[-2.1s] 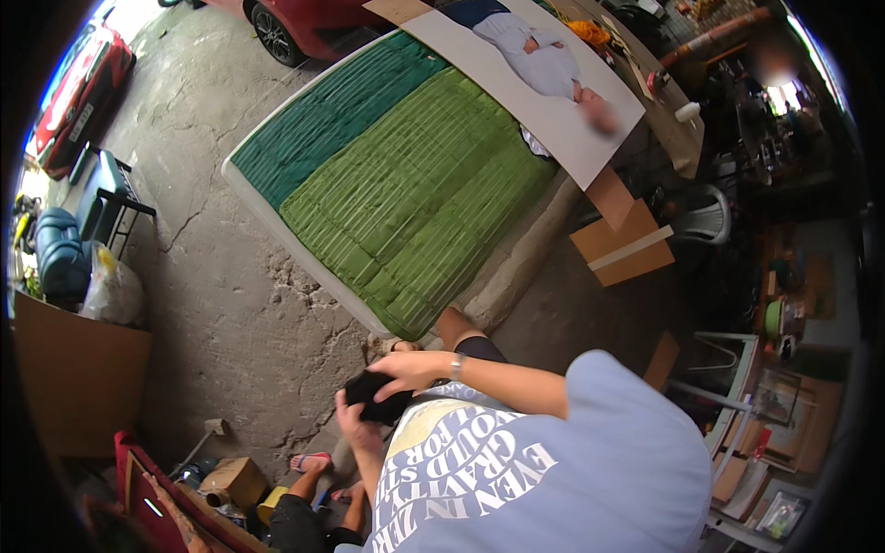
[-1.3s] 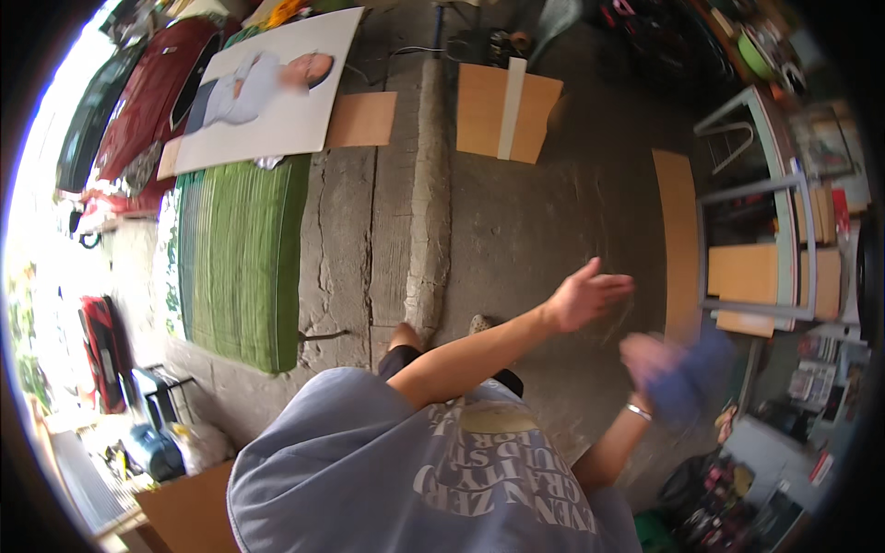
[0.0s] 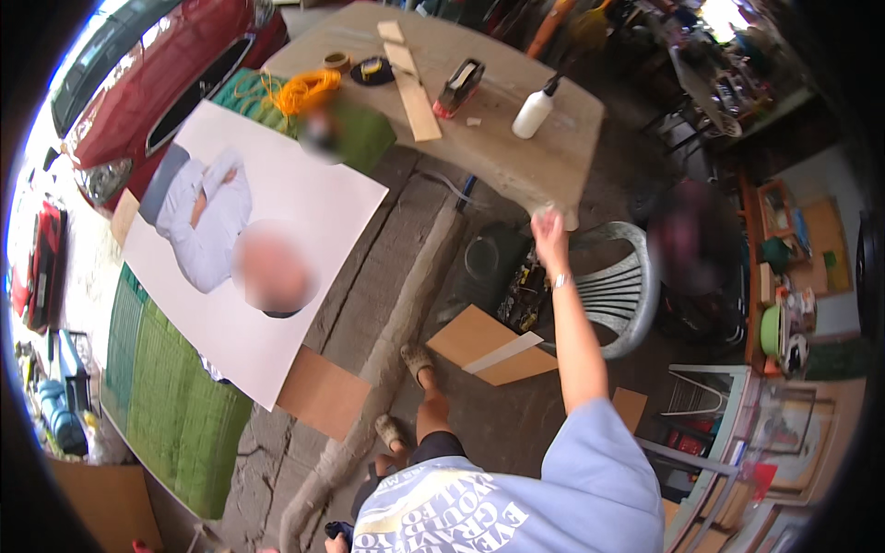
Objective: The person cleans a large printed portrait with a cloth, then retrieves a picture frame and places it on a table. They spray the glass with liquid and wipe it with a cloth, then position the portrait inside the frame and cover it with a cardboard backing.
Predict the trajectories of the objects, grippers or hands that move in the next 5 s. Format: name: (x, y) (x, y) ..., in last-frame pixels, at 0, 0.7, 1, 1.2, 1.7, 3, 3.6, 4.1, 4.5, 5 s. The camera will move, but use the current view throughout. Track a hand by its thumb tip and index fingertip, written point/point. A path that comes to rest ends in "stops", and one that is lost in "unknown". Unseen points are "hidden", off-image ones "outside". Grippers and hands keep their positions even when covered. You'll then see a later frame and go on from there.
dark blue cloth: (339, 532) outside (308, 551) (327, 549) outside outside (285, 552) (280, 546) (265, 536) (261, 525)
white spray bottle with black nozzle: (534, 111) (548, 121) (507, 203) (386, 382) (209, 460) (212, 488) (282, 466) (420, 419) (500, 306) (519, 290)
left hand: (340, 525)/(340, 527) outside outside/(297, 551) outside/(322, 552) outside (258, 552)/(266, 552) (275, 546)/(280, 543) (276, 541)/(279, 539) (257, 528)/(257, 526) (251, 518)/(252, 517)
right hand: (532, 214)/(545, 209) (554, 95)/(568, 97) (504, 159)/(497, 154) (356, 342)/(346, 328) (178, 462)/(181, 456) (196, 479)/(196, 473) (279, 503)/(280, 500) (410, 425)/(416, 415) (516, 287)/(518, 298) (531, 277)/(527, 292)

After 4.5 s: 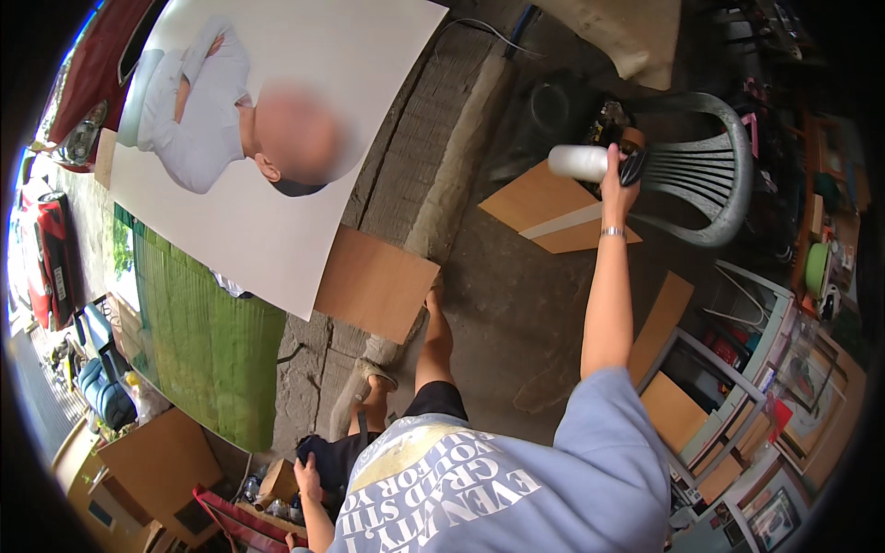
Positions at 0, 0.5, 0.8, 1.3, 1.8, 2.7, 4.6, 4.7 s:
dark blue cloth: (319, 460) (314, 453) (311, 422) (316, 430) (279, 453) (218, 364) (227, 393) (227, 393)
white spray bottle with black nozzle: (589, 163) (589, 149) (594, 139) (576, 151) stops
left hand: (311, 454)/(310, 450) (303, 449)/(303, 446) (294, 426)/(299, 421) (296, 449)/(305, 426) (306, 481)/(312, 476) (382, 481)/(391, 475) (275, 421)/(278, 407) (273, 422)/(277, 407)
right hand: (611, 143)/(609, 156) (604, 135)/(597, 153) (601, 130)/(605, 145) (336, 360)/(335, 341) (253, 442)/(259, 439) (233, 380)/(209, 367) (238, 255)/(237, 254) (239, 255)/(236, 254)

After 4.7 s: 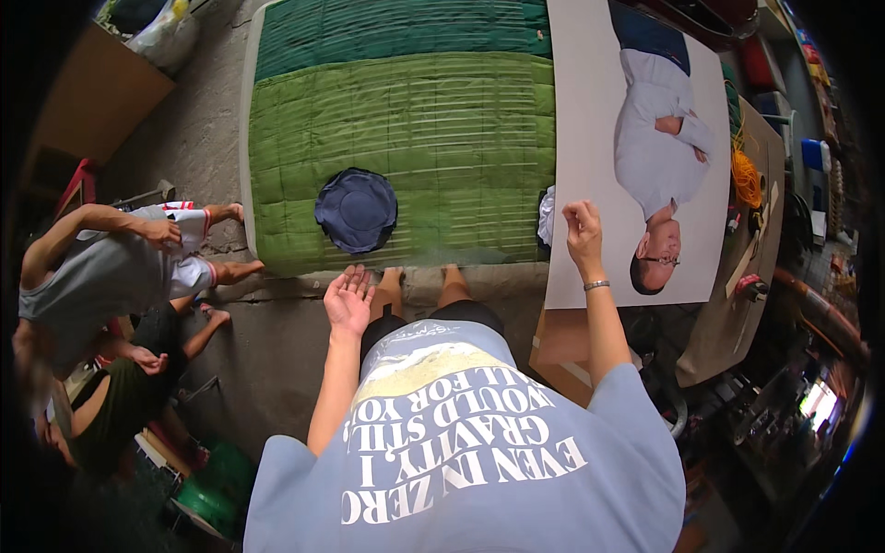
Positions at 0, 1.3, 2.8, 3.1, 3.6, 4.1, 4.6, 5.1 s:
dark blue cloth: (355, 210) (355, 210) (410, 239) (515, 188) (507, 30) outside (515, 56) (514, 131)
white cloth: (548, 217) (349, 313) hidden hidden hidden hidden hidden hidden
left hand: (341, 275)/(353, 265) (333, 293)/(366, 278) (322, 278)/(338, 269) (328, 276)/(334, 275) (320, 291)/(325, 292) (316, 298)/(320, 300) (316, 298)/(320, 300) (317, 288)/(322, 286)
right hand: (564, 214)/(565, 211) (358, 353)/(336, 339) (383, 254)/(393, 215) (487, 179)/(525, 155) (476, 21)/(510, 2) outside outside (490, 127)/(512, 96)

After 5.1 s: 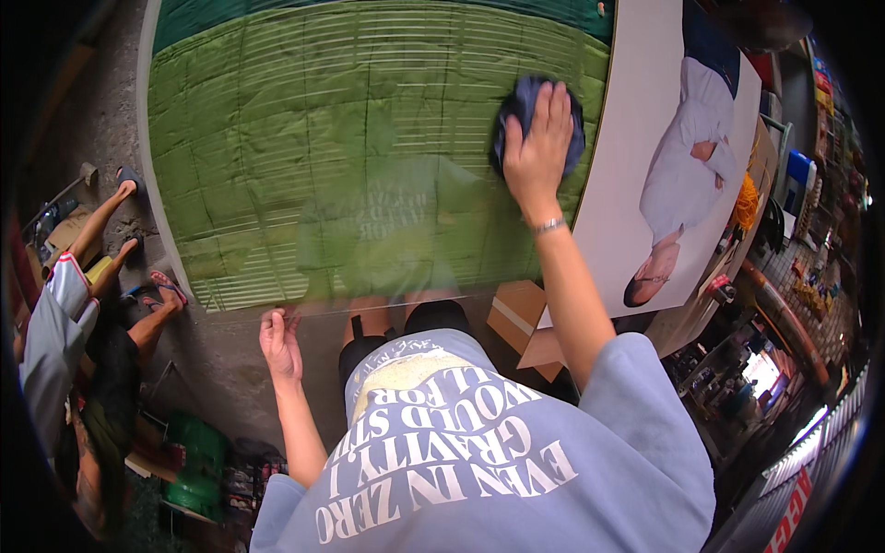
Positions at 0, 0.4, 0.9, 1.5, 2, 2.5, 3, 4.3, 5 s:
dark blue cloth: (538, 129) (515, 270) (541, 33) outside outside (483, 16) (463, 24) (330, 38) outside
left hand: (274, 317)/(279, 312) (274, 309)/(277, 304) (280, 317)/(284, 315) (289, 336)/(294, 324) (314, 332)/(324, 326) (308, 319)/(326, 317) (319, 333)/(330, 331) (333, 317)/(344, 320) (328, 318)/(338, 317)
right hand: (508, 119)/(547, 83) (495, 264)/(532, 241) (505, 14)/outside outside outside (458, 41)/outside (416, 41)/outside (328, 69)/(293, 40) (252, 22)/(232, 3)

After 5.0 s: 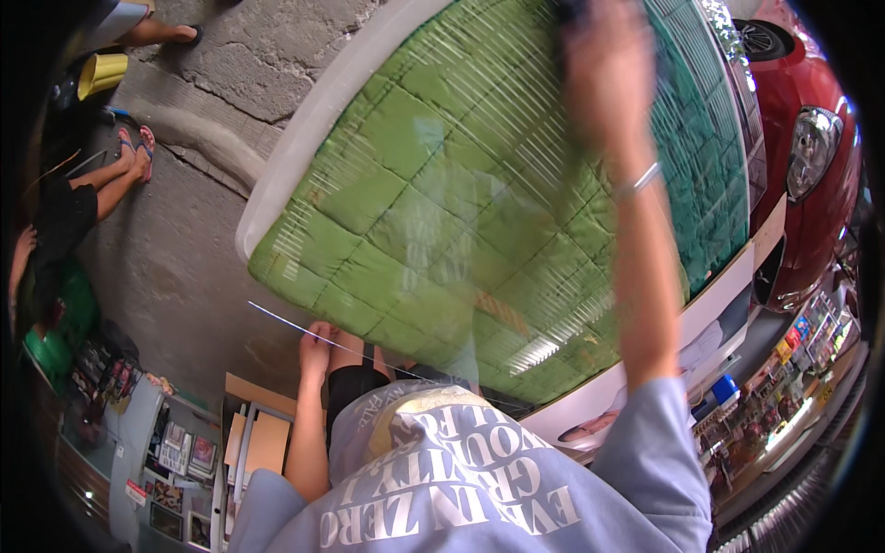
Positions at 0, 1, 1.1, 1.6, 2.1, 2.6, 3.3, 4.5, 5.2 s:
dark blue cloth: (603, 35) outside outside outside (378, 282) (421, 329) (333, 287) (314, 268) (653, 288)
left hand: (322, 322)/(330, 326) (296, 333)/(306, 336) (303, 337)/(312, 339) (307, 328)/(315, 328) (279, 296)/(296, 295) (261, 297)/(276, 297) (266, 290)/(281, 291) (254, 283)/(264, 285) (285, 309)/(291, 312)
right hand: (568, 63)/(575, 23) outside outside outside (349, 286)/(371, 241) (382, 302)/(425, 279) (310, 295)/(337, 257) (292, 281)/(319, 245) (648, 264)/(681, 273)

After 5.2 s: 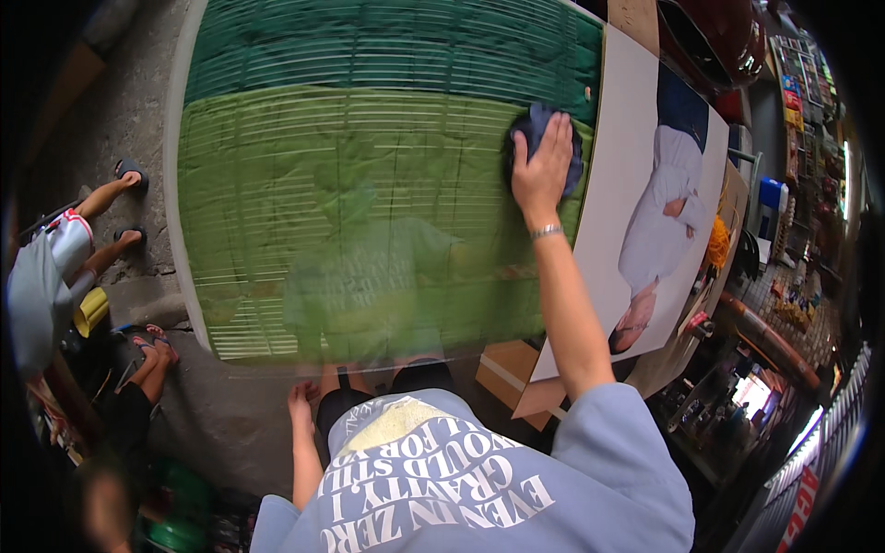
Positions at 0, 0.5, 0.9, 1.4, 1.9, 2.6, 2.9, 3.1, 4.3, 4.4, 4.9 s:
dark blue cloth: (543, 152) (549, 105) (553, 72) (524, 289) (511, 290) outside (521, 55) (500, 205) outside outside (380, 343)
left hand: (302, 383)/(310, 383) (336, 392)/(340, 391) (338, 382)/(345, 382) (315, 387)/(324, 386) (317, 386)/(325, 385) (348, 389)/(353, 388) (346, 387)/(351, 384) (337, 376)/(345, 376) (314, 383)/(329, 381) (314, 381)/(329, 380) (313, 371)/(331, 368)
right hand: (516, 138)/(560, 117) outside (530, 48)/(562, 35) (507, 278)/(542, 258) (494, 273)/(537, 257) outside (499, 61)/(501, 21) (477, 216)/(482, 173) outside outside (359, 351)/(355, 318)

